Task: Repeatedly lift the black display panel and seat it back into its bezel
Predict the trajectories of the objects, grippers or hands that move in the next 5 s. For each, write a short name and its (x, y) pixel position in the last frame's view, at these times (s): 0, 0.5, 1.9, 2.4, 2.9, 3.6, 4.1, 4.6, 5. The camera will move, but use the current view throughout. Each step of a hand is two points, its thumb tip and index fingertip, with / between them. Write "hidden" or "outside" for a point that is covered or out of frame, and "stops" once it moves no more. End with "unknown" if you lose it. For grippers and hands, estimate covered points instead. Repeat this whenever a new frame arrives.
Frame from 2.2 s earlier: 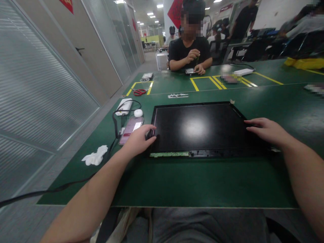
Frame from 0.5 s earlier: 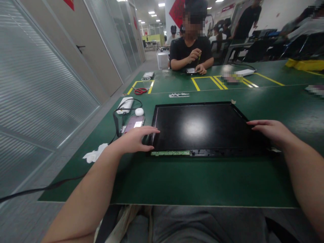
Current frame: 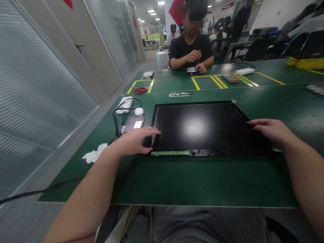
left hand: (150, 148)/(160, 134) (149, 148)/(161, 135) (149, 148)/(161, 134) (148, 149)/(161, 135) (149, 148)/(161, 135) (150, 148)/(160, 135) (154, 134)/(156, 125) (152, 130)/(155, 118) (153, 129)/(151, 117)

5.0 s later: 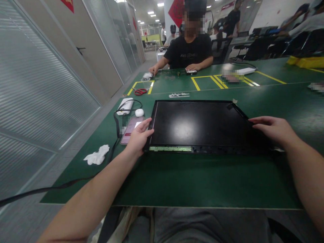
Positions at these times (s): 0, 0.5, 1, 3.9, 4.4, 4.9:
black display panel: (202, 124) (203, 123) (202, 124) (234, 111) (285, 99) (289, 107)
left hand: (154, 130)/(152, 118) (153, 131)/(152, 119) (153, 133)/(150, 122) (160, 131)/(164, 124) (168, 147)/(171, 133) (168, 147)/(170, 136)
right hand: (252, 126)/(249, 122) (253, 126)/(249, 122) (252, 126)/(249, 122) (300, 113)/(294, 112) outside/(316, 99) (318, 113)/(320, 115)

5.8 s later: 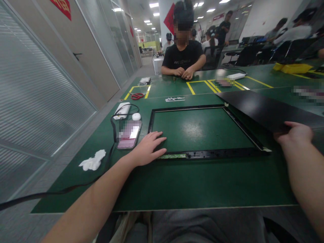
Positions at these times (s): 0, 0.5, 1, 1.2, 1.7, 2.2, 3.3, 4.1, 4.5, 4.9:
black display panel: (271, 111) (272, 105) (224, 109) (208, 117) (194, 121) (193, 123) (196, 126) stops
left hand: (165, 150)/(167, 139) (164, 146)/(166, 135) (142, 123)/(151, 121) (146, 128)/(151, 120) (145, 129)/(147, 119) (149, 131)/(147, 122) (153, 135)/(152, 127) stops
right hand: (283, 124)/(289, 121) (288, 115)/(291, 114) (279, 113)/(274, 111) (261, 117)/(260, 114) (252, 122)/(246, 115) (251, 121)/(245, 115) (243, 124)/(240, 122) stops

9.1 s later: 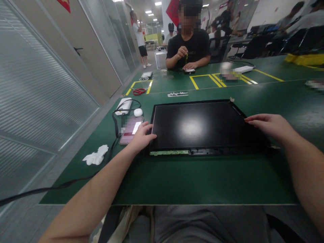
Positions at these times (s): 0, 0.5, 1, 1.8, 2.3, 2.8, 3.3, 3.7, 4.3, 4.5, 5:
left hand: (156, 136)/(156, 127) (157, 136)/(157, 128) (160, 139)/(160, 125) (158, 148)/(166, 142) (158, 147)/(166, 141) (159, 142)/(164, 132) (154, 134)/(156, 124) (154, 135)/(155, 126) (149, 135)/(158, 125) (149, 134)/(156, 122) (153, 131)/(150, 119)

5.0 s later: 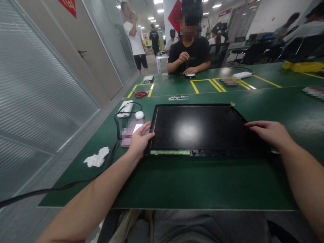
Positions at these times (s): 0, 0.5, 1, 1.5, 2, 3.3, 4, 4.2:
black display panel: (202, 128) (202, 126) (202, 126) (201, 124) (200, 123) (200, 122) (202, 119) (206, 117)
left hand: (154, 134)/(151, 122) (152, 129)/(148, 120) (158, 129)/(151, 124) (159, 129)/(158, 123) (161, 131)/(162, 119) (161, 133)/(162, 119) (160, 132)/(160, 116) (157, 130)/(159, 117)
right hand: (250, 127)/(246, 126) (250, 127)/(246, 126) (248, 128)/(245, 126) (248, 128)/(245, 126) (248, 128)/(245, 126) (248, 126)/(246, 122) (254, 121)/(251, 118) (262, 116)/(253, 112)

